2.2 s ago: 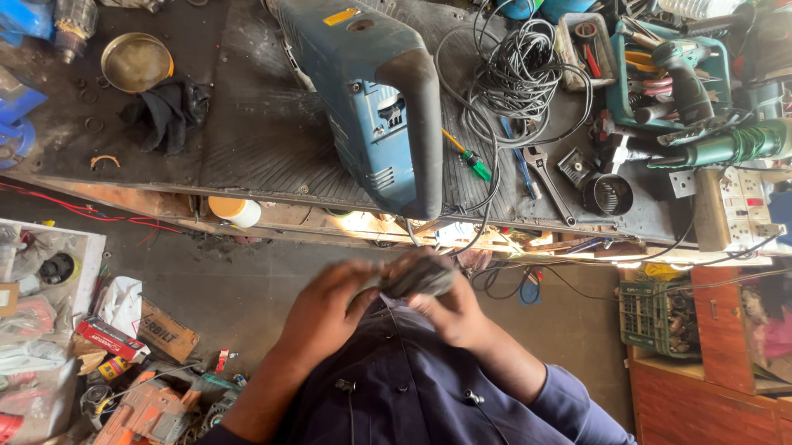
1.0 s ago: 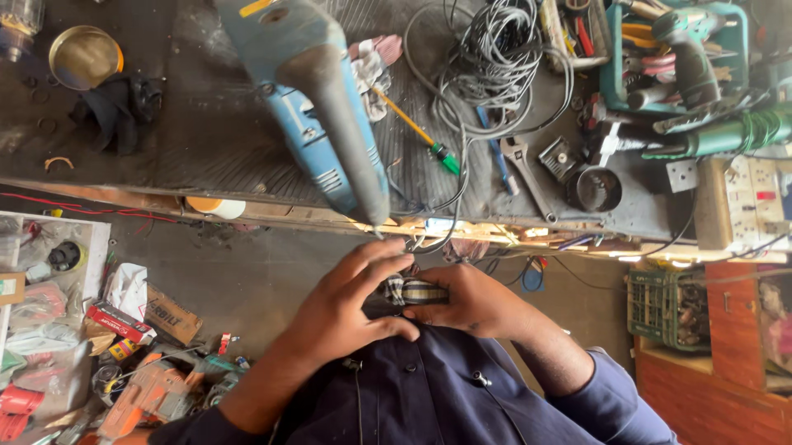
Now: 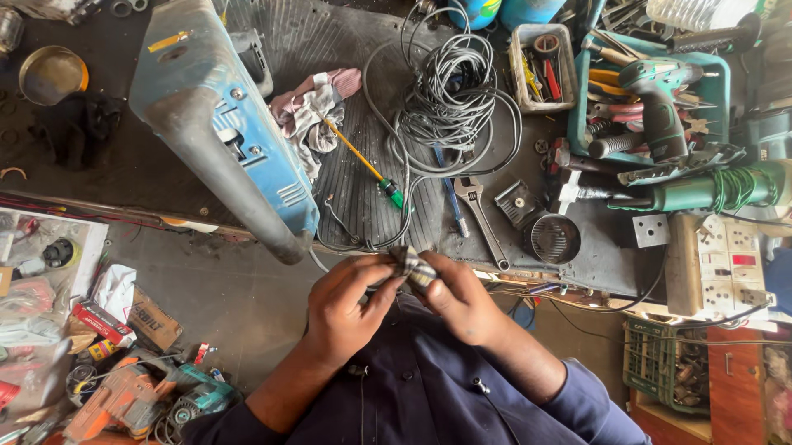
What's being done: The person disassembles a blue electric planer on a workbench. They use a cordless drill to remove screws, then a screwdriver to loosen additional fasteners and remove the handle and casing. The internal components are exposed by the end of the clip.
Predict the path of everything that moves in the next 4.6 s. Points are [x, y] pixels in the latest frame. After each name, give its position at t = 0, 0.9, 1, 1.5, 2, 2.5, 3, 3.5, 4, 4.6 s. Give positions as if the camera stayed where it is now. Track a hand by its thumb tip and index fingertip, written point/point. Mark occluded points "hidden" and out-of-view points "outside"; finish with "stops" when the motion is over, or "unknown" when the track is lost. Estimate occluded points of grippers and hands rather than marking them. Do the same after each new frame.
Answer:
long screwdriver with cloth-wrapped handle: [417, 271] [416, 301] [419, 295] [390, 305] [346, 320] [300, 279] [287, 247] [322, 284] [321, 261] [323, 245]
left hand: [399, 280]/[388, 266] [404, 308]/[402, 280] [408, 309]/[408, 282] [415, 352]/[407, 271] [340, 263]/[329, 233] [280, 194]/[277, 166] [275, 183]/[271, 145] [272, 191]/[274, 177] [279, 186]/[254, 177] [271, 163]/[270, 147]
right hand: [429, 287]/[410, 276] [408, 323]/[405, 289] [411, 317]/[403, 273] [375, 321]/[356, 287] outside/[352, 432] outside/[312, 398] outside/[328, 344] [295, 309]/[291, 256] [268, 233]/[301, 217] [282, 229]/[287, 211]

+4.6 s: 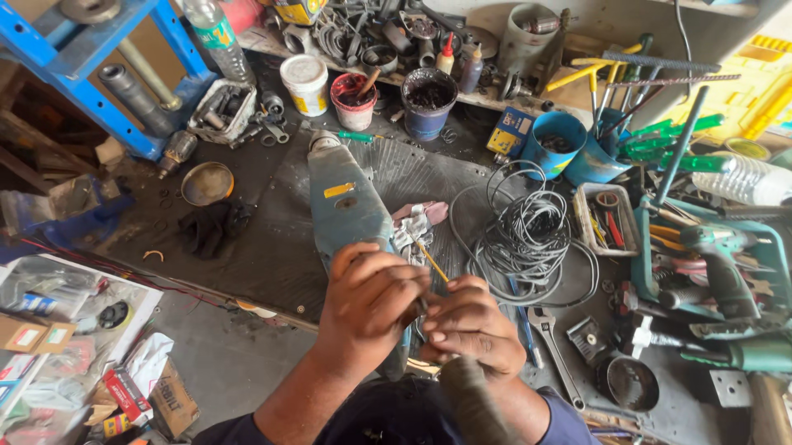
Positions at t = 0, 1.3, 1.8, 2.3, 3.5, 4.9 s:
long screwdriver with cloth-wrapped handle: [463, 377] [440, 380] [340, 416] [122, 442] hidden [350, 387]
left hand: [418, 296]/[425, 286] [417, 305]/[427, 288] [394, 334]/[394, 323] [257, 369]/[276, 351] [271, 307]/[275, 307] [346, 314]/[346, 303]
right hand: [427, 356]/[434, 342] [414, 356]/[413, 342] [400, 255]/[406, 239] [393, 241]/[400, 235] [640, 391]/[642, 381] outside

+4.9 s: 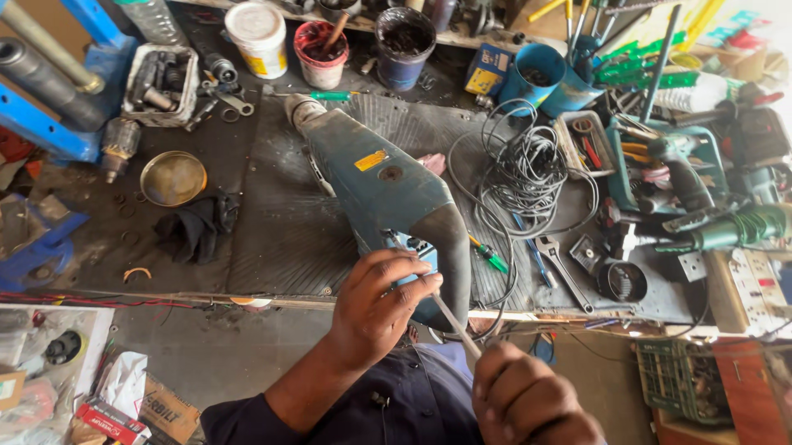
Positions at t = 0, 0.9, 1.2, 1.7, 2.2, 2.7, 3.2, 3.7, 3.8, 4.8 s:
long screwdriver with cloth-wrapped handle: [474, 352] [503, 374] [490, 374] [480, 370] [470, 366] [520, 417] [505, 389] [493, 367] [495, 364] [474, 375]
left hand: [423, 286]/[434, 276] [411, 285]/[419, 233] [489, 351]/[512, 314] [483, 328]/[493, 307] [472, 309]/[479, 283] [466, 304]/[463, 287] [462, 319]/[462, 287] [458, 303]/[462, 287] [459, 306]/[466, 281] [432, 294]/[435, 279]
right hand: [545, 442]/[545, 444] outside outside [533, 433]/[509, 421] outside/[507, 440] [562, 444]/[567, 432] [503, 434]/[491, 422] [460, 352]/[462, 345] [458, 348]/[457, 344] [438, 350]/[448, 352]

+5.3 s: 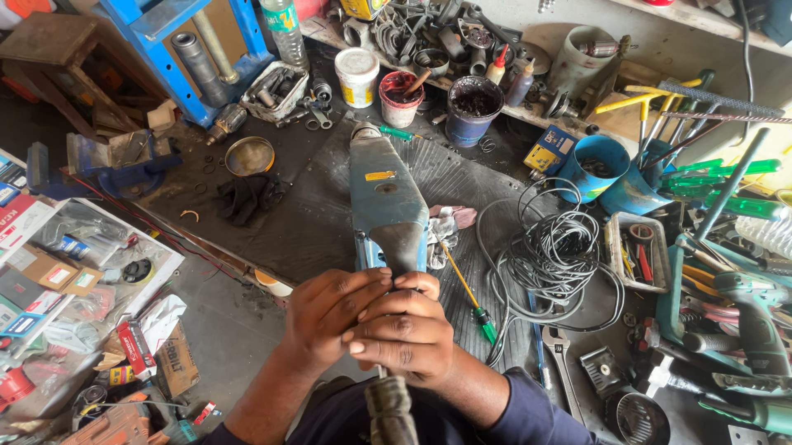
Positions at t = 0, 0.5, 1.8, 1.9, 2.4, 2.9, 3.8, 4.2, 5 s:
long screwdriver with cloth-wrapped handle: [387, 396] [381, 397] [572, 391] [557, 364] [372, 393] [316, 352] [298, 404] [313, 437] [364, 444]
left hand: [383, 305]/[378, 284] [377, 298]/[375, 280] [369, 242]/[365, 244] [372, 254]/[369, 255] [362, 376]/[361, 358] [307, 384]/[343, 354] [310, 411]/[336, 377] [352, 339]/[353, 310] [382, 323]/[359, 309]
right hand: [354, 367]/[350, 349] [361, 362]/[359, 346] [520, 392]/[507, 363] [511, 373]/[504, 346] [384, 376]/[387, 352] [397, 421]/[401, 411] [264, 432]/[308, 378] outside outside

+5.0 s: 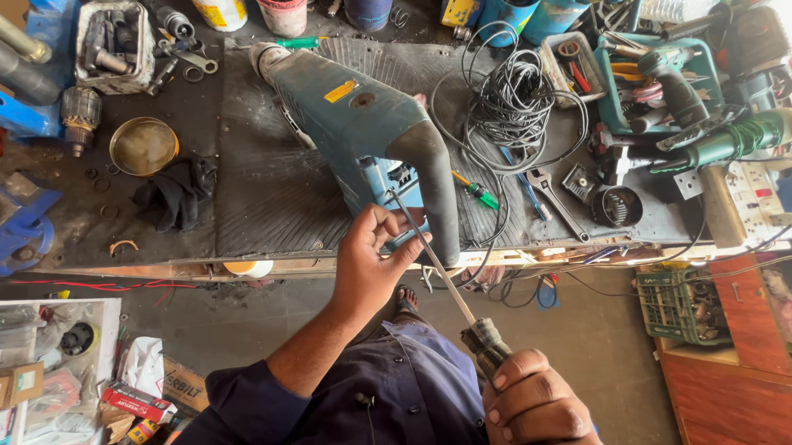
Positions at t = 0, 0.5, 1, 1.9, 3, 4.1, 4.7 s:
long screwdriver with cloth-wrapped handle: [480, 336] [484, 334] [501, 319] [495, 317] [547, 245] [522, 269] [525, 269]
left hand: [420, 238]/[393, 237] [418, 241]/[391, 237] [451, 283]/[465, 264] [416, 237]/[407, 229] [373, 202]/[366, 207] [475, 230]/[497, 200] [476, 218]/[488, 204]
right hand: [487, 414]/[523, 444] [503, 417]/[537, 441] [571, 423]/[567, 422] [458, 316]/[454, 298] [498, 230]/[516, 224] [495, 261]/[502, 244] [487, 259]/[483, 247]

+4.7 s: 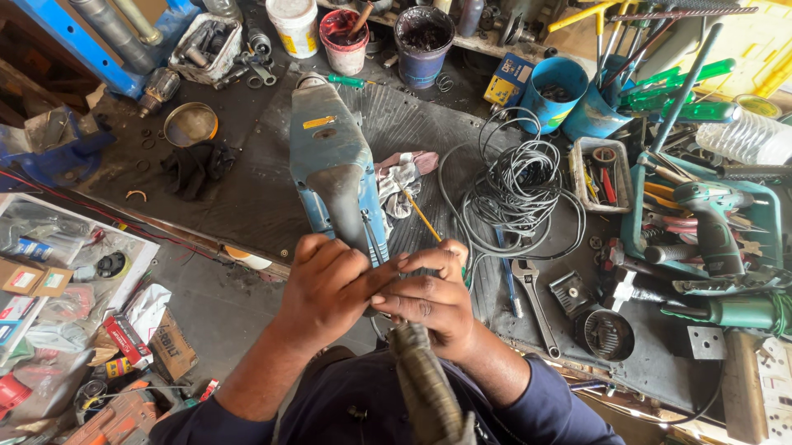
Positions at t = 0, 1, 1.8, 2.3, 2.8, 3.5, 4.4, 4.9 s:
long screwdriver with cloth-wrapped handle: [410, 342] [428, 336] [525, 404] [486, 429] [407, 411] [400, 423] [392, 420] [401, 406]
left hand: [385, 272]/[396, 262] [342, 238]/[336, 228] [362, 230]/[373, 219] [360, 227]/[355, 220] [310, 292]/[330, 303] [362, 308]/[365, 330] [359, 297]/[358, 320] [354, 307]/[365, 330]
right hand: [380, 317]/[376, 302] [395, 312]/[389, 295] [466, 352]/[475, 353] [419, 380]/[432, 376] [377, 396]/[367, 379] outside/[404, 420] outside/[396, 427] outside

